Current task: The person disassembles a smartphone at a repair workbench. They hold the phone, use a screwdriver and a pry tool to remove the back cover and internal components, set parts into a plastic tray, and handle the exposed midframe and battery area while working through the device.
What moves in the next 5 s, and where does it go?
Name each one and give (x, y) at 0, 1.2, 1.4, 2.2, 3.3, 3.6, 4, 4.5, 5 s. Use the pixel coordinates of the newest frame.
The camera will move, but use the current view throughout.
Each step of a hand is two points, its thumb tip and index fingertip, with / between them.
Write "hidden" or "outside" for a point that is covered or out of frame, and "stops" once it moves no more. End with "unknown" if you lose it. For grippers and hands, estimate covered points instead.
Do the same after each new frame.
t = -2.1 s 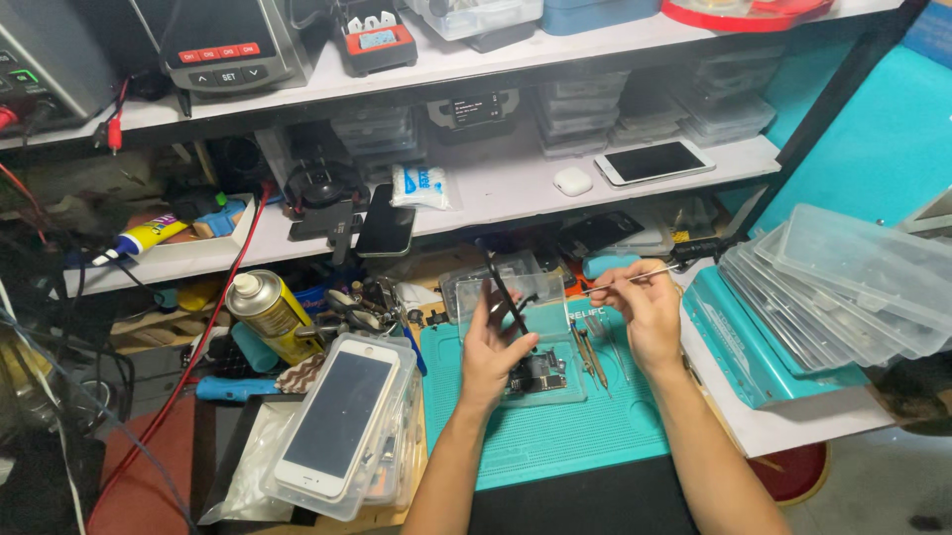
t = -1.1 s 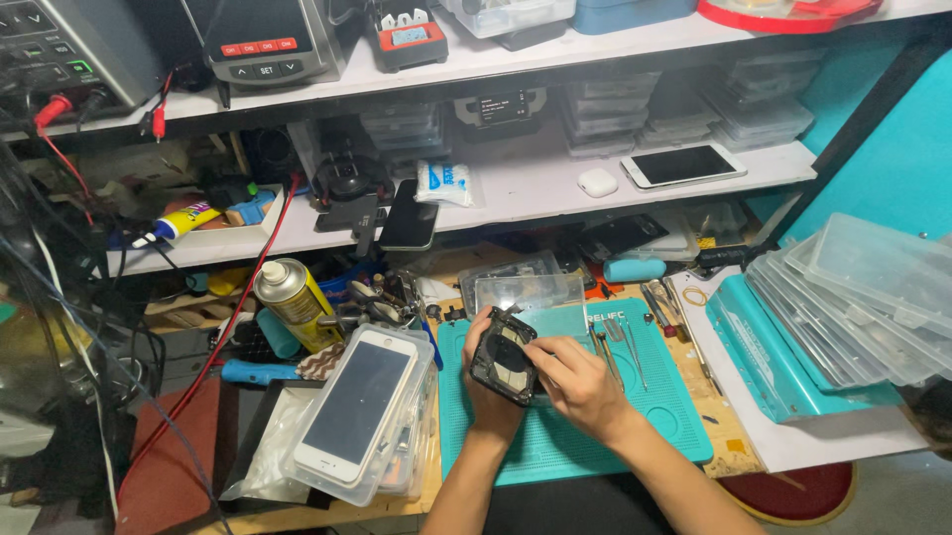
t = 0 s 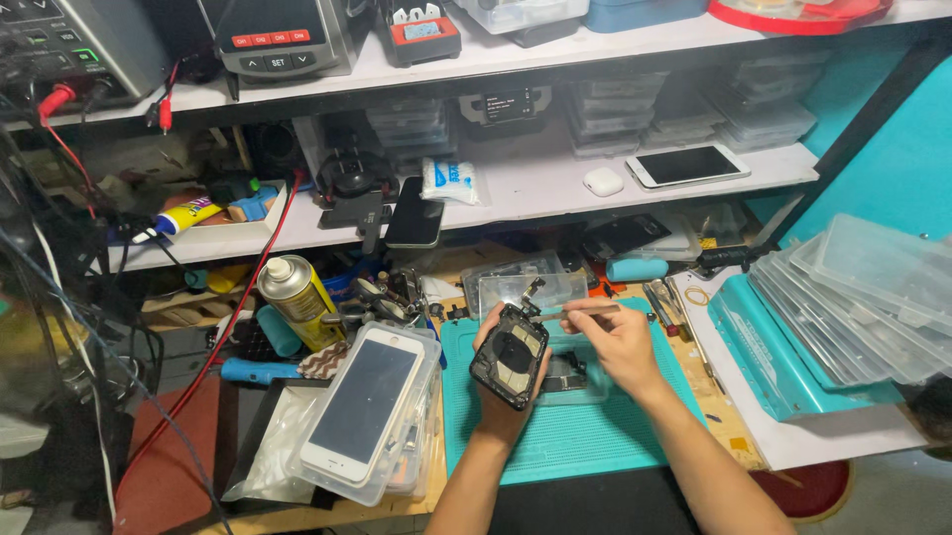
black phone back housing: (510, 355) (508, 354) (506, 355) (509, 357) (516, 361) (521, 360) (517, 349) (519, 291) (488, 277)
thin metal pry tool: (574, 312) (553, 343) (569, 333) (552, 342) (579, 307) (587, 310) (579, 334) (637, 307) (587, 335)
small black flex cable: (533, 291) (533, 291) (533, 291) (533, 291) (551, 298) (561, 301) (557, 308) (598, 318) (557, 336)
left hand: (550, 352)/(499, 314) (544, 348)/(492, 313) (546, 350)/(493, 316) (548, 357)/(500, 312) (559, 363)/(512, 311) (566, 365)/(525, 310) (559, 358)/(518, 311) (533, 324)/(540, 295) (464, 305)/(506, 285)
right hand: (573, 313)/(564, 306) (563, 362)/(554, 345) (573, 334)/(566, 326) (555, 359)/(548, 342) (554, 319)/(555, 316) (561, 321)/(560, 320) (560, 328)/(565, 330) (611, 316)/(611, 313) (572, 350)/(580, 351)

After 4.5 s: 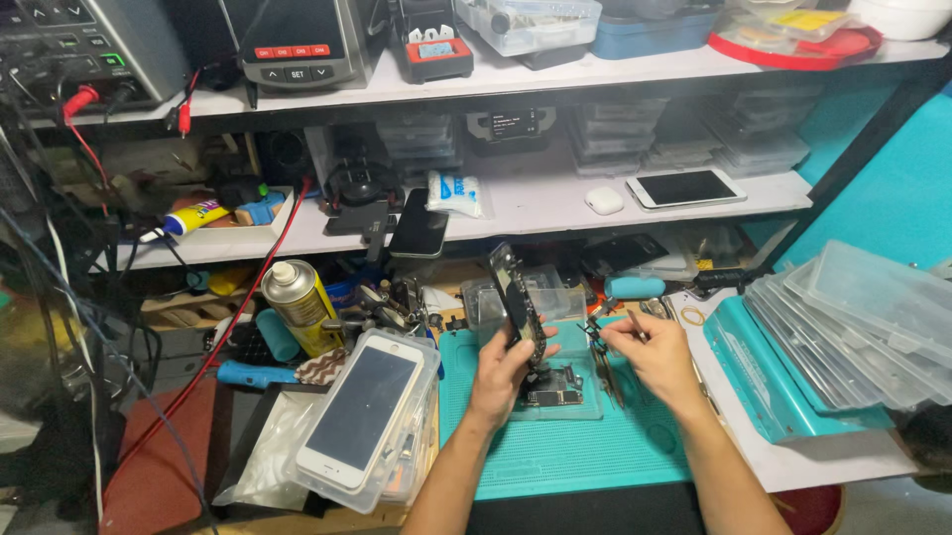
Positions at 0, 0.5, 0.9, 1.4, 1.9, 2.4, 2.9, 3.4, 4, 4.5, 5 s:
black phone back housing: (518, 305) (487, 290) (489, 292) (524, 302) (525, 302) (499, 296) (517, 306) (537, 316) (614, 301) (582, 326) (536, 335)
thin metal pry tool: (634, 325) (584, 352) (555, 384) (556, 333) (577, 332) (560, 348) (600, 305) (600, 300) (666, 301) hidden hidden
small black flex cable: (595, 334) (554, 352) (540, 381) hidden hidden hidden hidden hidden hidden hidden hidden
left hand: (530, 339)/(538, 310) (463, 317)/(505, 299) (464, 316)/(505, 300) (489, 322)/(527, 312) (491, 321)/(535, 314) (474, 319)/(514, 305) (487, 324)/(526, 311) (506, 330)/(538, 325) (510, 355)/(506, 336) (528, 385)/(514, 358) (513, 318)/(502, 296)
right hand: (607, 334)/(607, 331) (568, 366)/(576, 367) (558, 389)/(571, 380) (551, 342)/(549, 322) (567, 331)/(561, 327) (572, 357)/(559, 345) (575, 306)/(575, 301) (570, 306)/(570, 300) (640, 296)/(638, 295) (603, 322)/(605, 310) (549, 354)/(548, 338)

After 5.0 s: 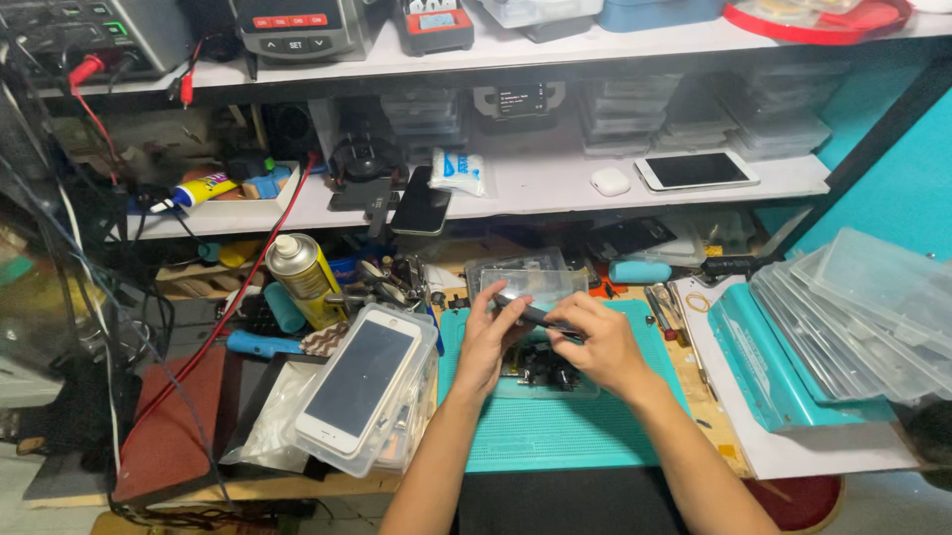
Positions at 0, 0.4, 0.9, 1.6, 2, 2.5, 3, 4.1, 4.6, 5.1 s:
black phone back housing: (538, 317) (539, 333) (531, 357) (545, 366) stops
thin metal pry tool: hidden hidden hidden (621, 297) (610, 274) (599, 322) (583, 337) (577, 275) (581, 285) (603, 277)
left hand: (517, 299)/(508, 277) (511, 324)/(505, 290) (482, 312)/(469, 290) (522, 383)/(488, 329) (525, 383)/(508, 364) (512, 344)/(502, 327) (551, 406)/(534, 370) (567, 410)/(533, 371) (516, 293)/(486, 264) (476, 267)/(471, 249)
right hand: (551, 335)/(550, 319) (552, 367)/(549, 321) (550, 390)/(547, 349) (595, 291)/(604, 275) (574, 259)/(581, 260) (567, 348)/(575, 343) (571, 374)/(584, 359) (537, 271)/(568, 264) (544, 287)/(561, 286) (563, 266)/(567, 259)

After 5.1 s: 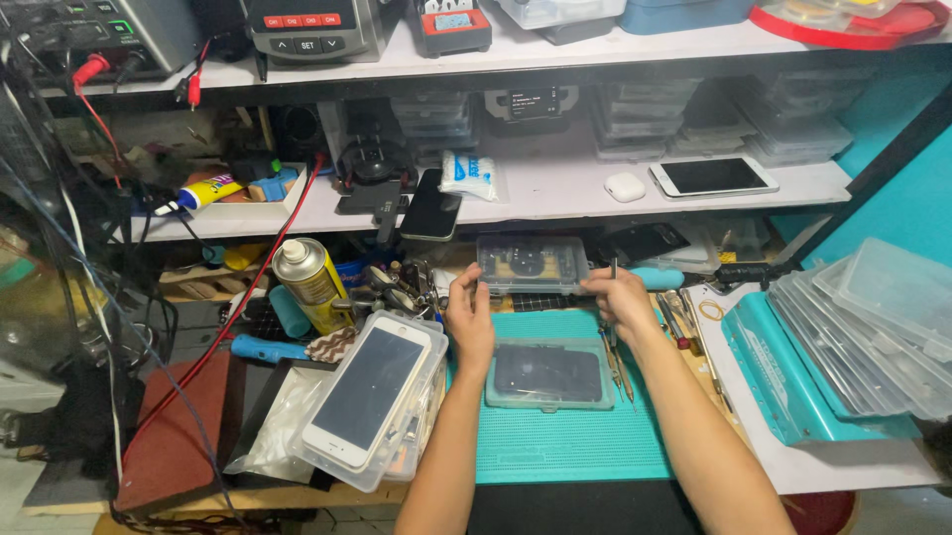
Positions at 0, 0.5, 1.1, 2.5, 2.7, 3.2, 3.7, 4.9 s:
thin metal pry tool: (613, 282) (611, 274) (612, 316) (505, 312) (470, 311) (541, 293) (606, 276) (448, 315)
clear box with dark components: (531, 263) (504, 274) (511, 287) hidden hidden hidden hidden hidden
clear case with white-bezel phone: (372, 392) (372, 392) (372, 392) (372, 392) (381, 383) (506, 339) (532, 275) (530, 270)
clear box with silver iPhone: hidden hidden hidden hidden hidden (401, 378) (401, 378) (400, 398)
left hand: (484, 271)/(478, 253) (478, 272)/(450, 261) (563, 361)/(542, 306) (550, 360)/(533, 316) (537, 364)/(524, 342) (520, 353)/(505, 332) (511, 349)/(493, 328) (510, 355)/(493, 339)
right hand: (572, 271)/(576, 263) (591, 264)/(593, 264) (598, 314)/(605, 303) (479, 315)/(486, 325) (434, 323)/(464, 345) (575, 296)/(592, 320) (569, 260)/(579, 294) (429, 331)/(447, 350)

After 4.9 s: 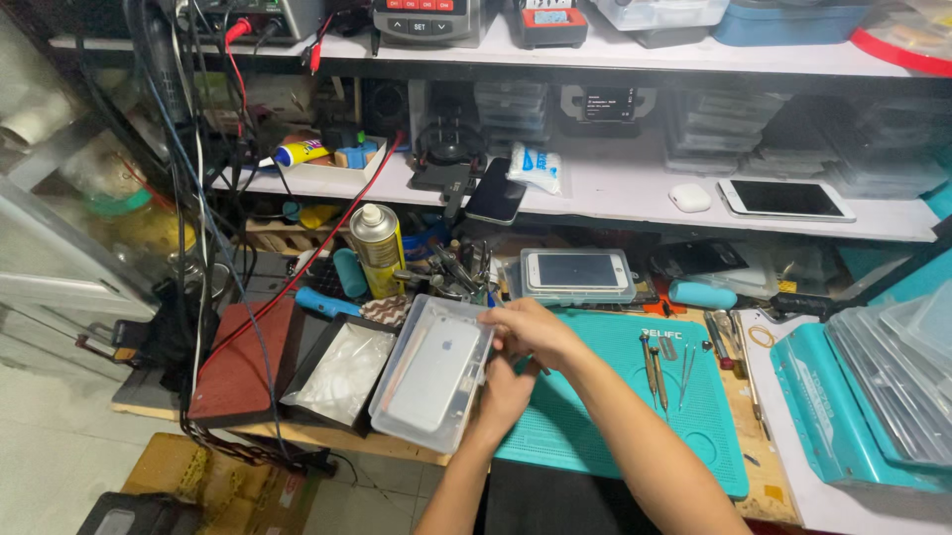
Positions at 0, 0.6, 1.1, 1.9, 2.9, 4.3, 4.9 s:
thin metal pry tool: (492, 302) (683, 338) (637, 284) (508, 298) (592, 370) (496, 302) (493, 305)
clear box with silver iPhone: (436, 372) (591, 290) (571, 264) (575, 259) (575, 259) hidden hidden
clear box with orange phone frame: hidden (415, 369) (415, 369) (425, 366) (491, 365) (586, 246) (586, 246)
clear box with lilac phone: hidden hidden hidden hidden (435, 351) (434, 367) (424, 385)
left hand: (545, 351)/(530, 333) (551, 317)/(531, 277) (553, 301)/(518, 256) (538, 340)/(517, 296) (552, 359)/(550, 342) (538, 372)/(519, 337) (534, 379)/(516, 338)
right hand: (472, 313)/(486, 334) (666, 291)/(653, 311) (605, 269)/(632, 262) (485, 319)/(501, 290) (545, 321)/(548, 340) (457, 356)/(486, 321) (451, 367)/(476, 327)

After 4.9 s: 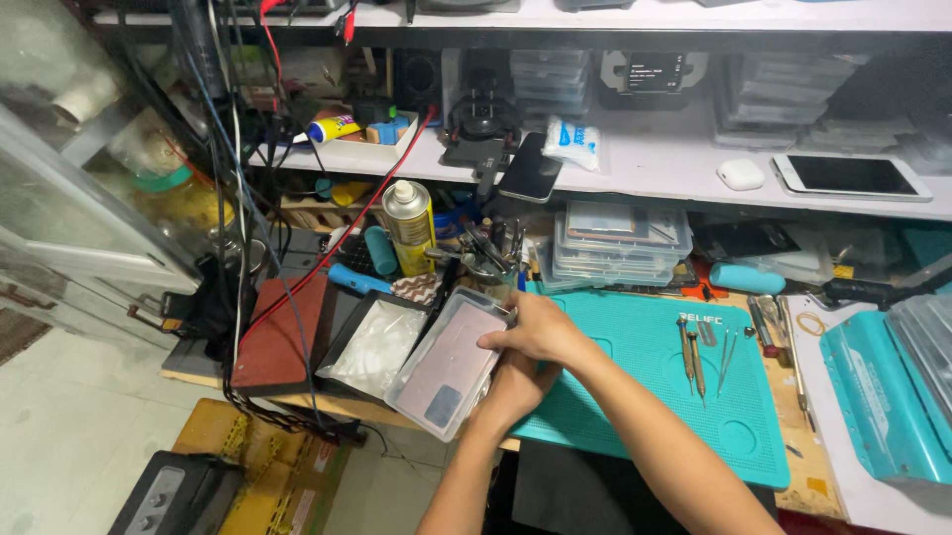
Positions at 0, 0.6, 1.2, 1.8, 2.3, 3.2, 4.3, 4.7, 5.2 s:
thin metal pry tool: (522, 285) (667, 293) (701, 293) (621, 316) (614, 333) (687, 345) (705, 335) hidden hidden
clear box with lilac phone: (452, 363) (575, 313) (628, 245) (630, 220) stops
clear box with dark phone screen: hidden (453, 352) (453, 352) (466, 344) (490, 341) (611, 326) (599, 331) (606, 340) (582, 334)
left hand: (562, 361)/(544, 319) (573, 340)/(559, 314) (600, 321)/(583, 283) (498, 370)/(458, 309) (470, 329)/(508, 320) (626, 376)/(599, 308) (576, 378)/(574, 313) (574, 381)/(581, 319) (554, 378)/(558, 314)
right hand: (480, 346)/(504, 307) (632, 292)/(632, 312) (676, 241)/(681, 260) (584, 278)/(574, 290) (595, 279)/(563, 311) (648, 308)/(649, 333) (673, 330)/(703, 337) (657, 354)/(683, 349) (665, 357)/(690, 359)

